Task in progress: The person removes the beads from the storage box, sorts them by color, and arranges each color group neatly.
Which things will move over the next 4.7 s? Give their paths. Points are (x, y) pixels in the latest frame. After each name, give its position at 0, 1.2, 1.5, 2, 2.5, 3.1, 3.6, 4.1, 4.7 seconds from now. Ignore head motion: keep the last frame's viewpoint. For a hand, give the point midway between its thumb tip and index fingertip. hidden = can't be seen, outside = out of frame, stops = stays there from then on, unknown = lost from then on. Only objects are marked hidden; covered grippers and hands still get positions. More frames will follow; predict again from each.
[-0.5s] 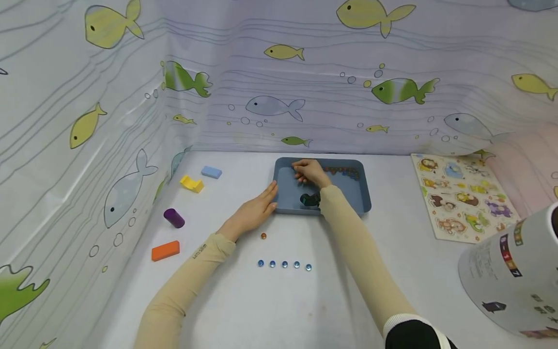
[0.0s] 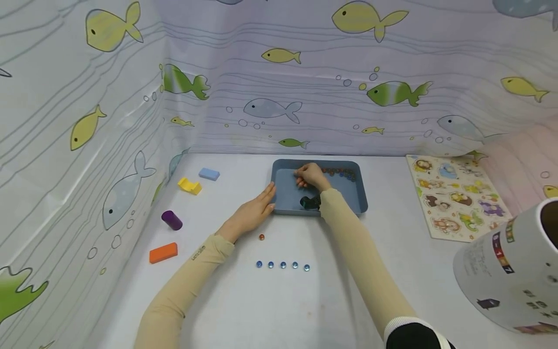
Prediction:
blue glass bead: (296, 174) (321, 189) (317, 221) (322, 257) (318, 268) stops
right hand: (290, 174) (314, 197) (313, 219) (317, 259) (312, 270) (312, 260) (318, 195) (296, 168) (292, 165)

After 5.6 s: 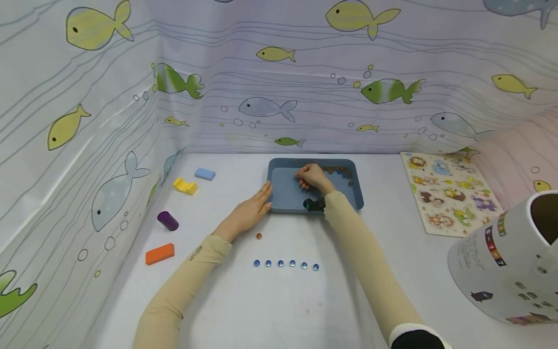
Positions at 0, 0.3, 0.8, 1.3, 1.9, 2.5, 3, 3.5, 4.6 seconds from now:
blue glass bead: (296, 176) (303, 176) (311, 173) (323, 194) (332, 256) (326, 266) stops
right hand: (293, 176) (296, 178) (306, 183) (320, 204) (328, 257) (319, 269) (324, 254) (332, 198) (304, 161)

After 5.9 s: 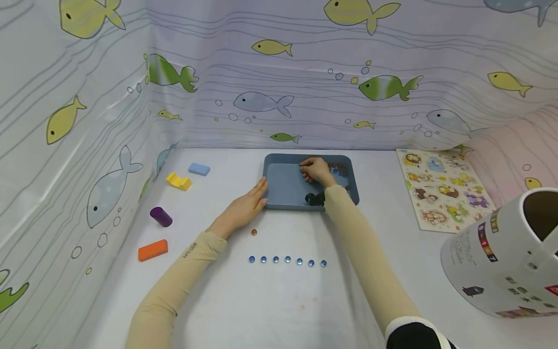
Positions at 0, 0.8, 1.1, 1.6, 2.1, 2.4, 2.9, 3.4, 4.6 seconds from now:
blue glass bead: (301, 167) (314, 168) (322, 183) (334, 227) (335, 263) stops
right hand: (295, 167) (309, 168) (317, 183) (331, 227) (331, 266) (327, 268) (328, 265) (338, 219) (326, 157)

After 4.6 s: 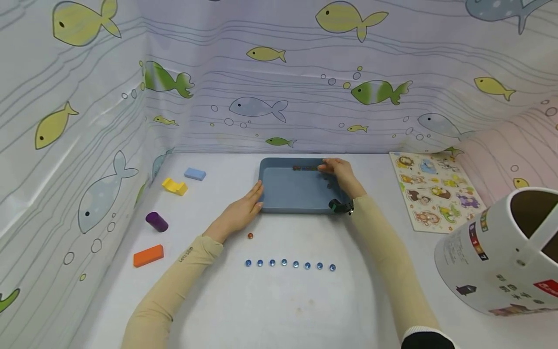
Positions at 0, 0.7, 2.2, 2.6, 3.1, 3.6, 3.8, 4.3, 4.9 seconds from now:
olive amber glass bead: hidden hidden hidden (315, 170) (305, 170) (267, 213) (260, 231) (259, 236) (260, 237)
right hand: (321, 160) (319, 178) (316, 162) (312, 170) (300, 171) (264, 215) (256, 233) (252, 239) (257, 227)

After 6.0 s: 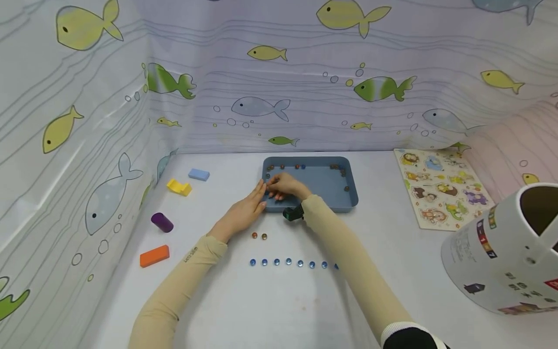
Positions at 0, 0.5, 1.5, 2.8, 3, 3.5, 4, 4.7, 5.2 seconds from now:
amber glass bead: (268, 184) (269, 184) (277, 201) (276, 237) stops
right hand: (262, 187) (264, 186) (272, 203) (268, 227) (270, 204) (272, 167) (268, 175) (262, 182) (265, 177)

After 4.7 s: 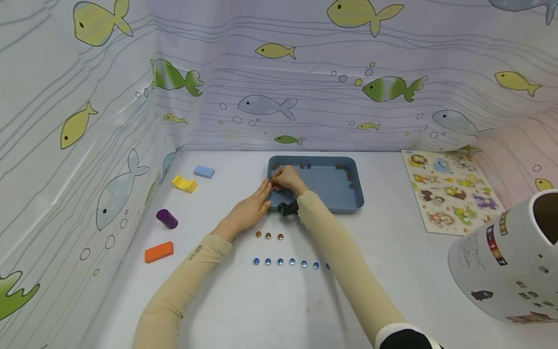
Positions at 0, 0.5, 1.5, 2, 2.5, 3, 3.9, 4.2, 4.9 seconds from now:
olive amber glass bead: (273, 176) (276, 176) (290, 215) (290, 232) (291, 236) stops
right hand: (267, 181) (270, 175) (286, 216) (286, 237) (285, 239) (288, 219) (276, 169) (275, 170) (268, 173)

